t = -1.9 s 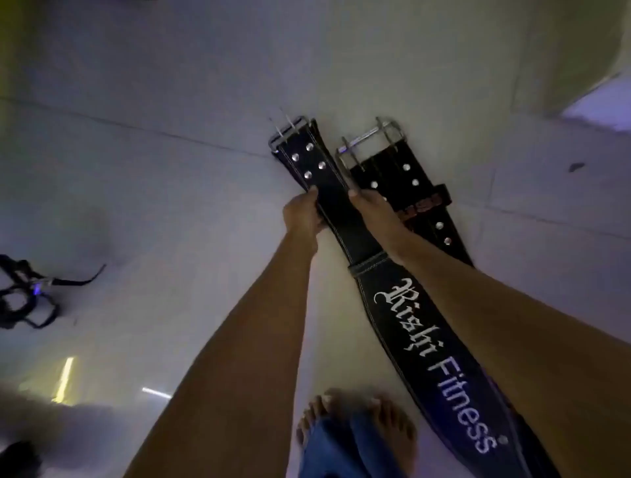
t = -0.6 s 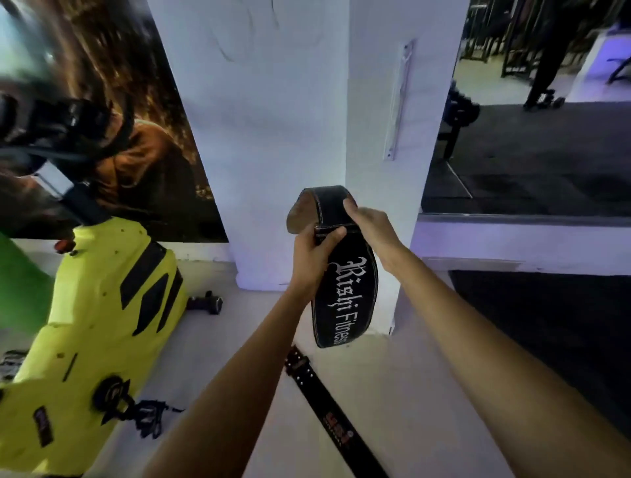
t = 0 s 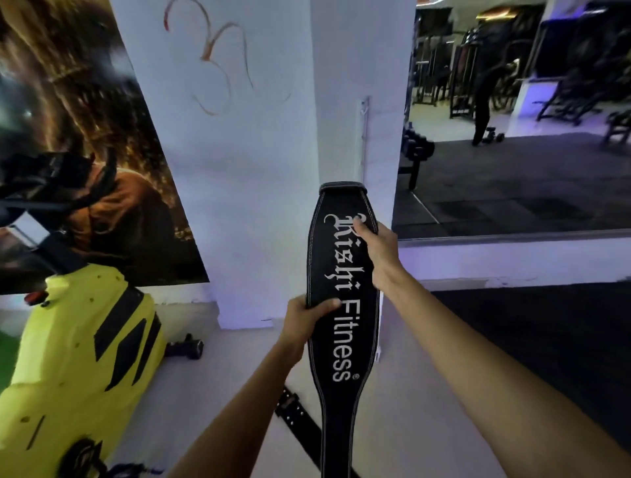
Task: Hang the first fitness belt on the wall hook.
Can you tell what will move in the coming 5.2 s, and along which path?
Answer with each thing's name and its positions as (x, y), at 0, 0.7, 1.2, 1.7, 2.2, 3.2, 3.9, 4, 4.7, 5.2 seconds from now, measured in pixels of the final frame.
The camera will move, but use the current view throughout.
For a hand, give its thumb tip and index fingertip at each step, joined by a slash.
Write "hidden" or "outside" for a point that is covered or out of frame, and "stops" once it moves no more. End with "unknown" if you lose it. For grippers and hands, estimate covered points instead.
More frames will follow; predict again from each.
black Rishi Fitness belt: (344, 291) (353, 298) (345, 357) (362, 372) (355, 357) (360, 357) (373, 166) (369, 135) (363, 40) (363, 24)
left hand: (339, 304)/(338, 299) (338, 218)/(343, 226) (332, 232)/(347, 261) (354, 231)/(358, 223) (354, 188)/(366, 216) (337, 181)/(364, 202) (352, 21)/(366, 62) outside/(362, 21) outside outside
right hand: (352, 219)/(352, 224) (371, 266)/(354, 277) (355, 218)/(347, 228) (371, 183)/(351, 200) (375, 194)/(366, 202) (365, 180)/(369, 167) (401, 15)/(389, 61) outside/(385, 22) outside outside

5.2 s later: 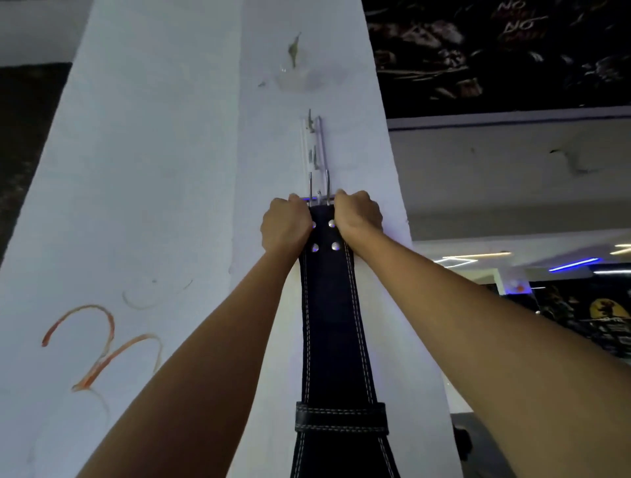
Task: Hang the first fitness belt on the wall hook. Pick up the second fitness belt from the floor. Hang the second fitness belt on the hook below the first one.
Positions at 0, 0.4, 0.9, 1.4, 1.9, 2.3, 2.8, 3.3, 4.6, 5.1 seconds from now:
black Rishi Fitness belt: (336, 355) (327, 369) (329, 372) outside hidden hidden hidden hidden hidden hidden
left hand: (288, 192)/(287, 206) (298, 198)/(305, 225) (306, 208)/(296, 232) (312, 307)/(320, 299) outside outside unknown
right hand: (346, 187)/(349, 201) (331, 191)/(337, 210) (321, 203)/(332, 215) (337, 295)/(361, 269) outside unknown

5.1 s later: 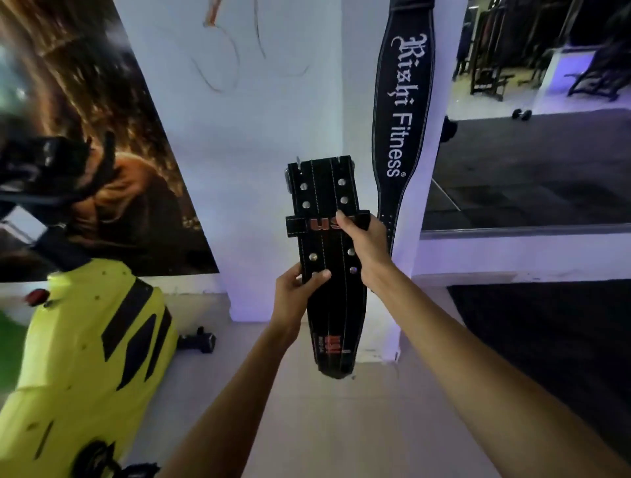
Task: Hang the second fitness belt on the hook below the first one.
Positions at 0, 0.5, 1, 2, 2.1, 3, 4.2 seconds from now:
black USI belt with red logo: (334, 315) (379, 320) (391, 331) (381, 325) (383, 339) (384, 344) (390, 353)
left hand: (328, 271)/(328, 261) (346, 173)/(348, 175) (396, 284)/(399, 277) (367, 219)/(372, 227) (374, 246)/(383, 249) (368, 246)/(366, 230) (376, 179)/(377, 167)
right hand: (335, 213)/(340, 219) (378, 246)/(369, 245) (417, 188)/(411, 202) (432, 208)/(376, 235) (415, 192)/(386, 221) (432, 231)/(393, 246) (431, 162)/(409, 170)

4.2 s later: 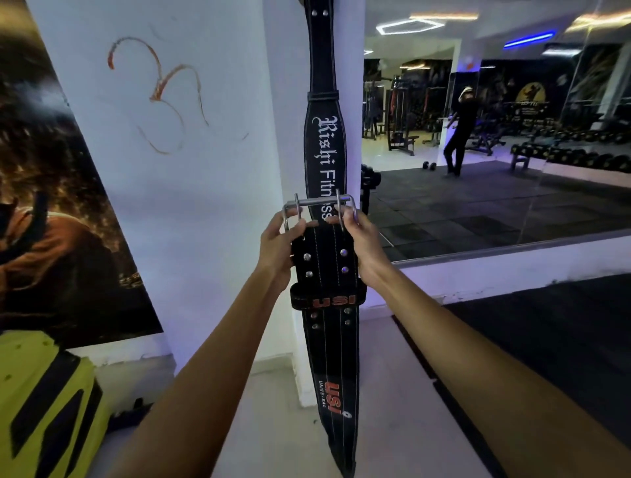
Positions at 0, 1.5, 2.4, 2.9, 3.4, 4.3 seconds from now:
black USI belt with red logo: (333, 360) (328, 344) (322, 110) (320, 41) (328, 44) (322, 37)
left hand: (306, 221)/(305, 213) (275, 183)/(292, 208) outside outside outside outside
right hand: (343, 207)/(329, 213) (319, 210)/(320, 197) outside outside outside outside

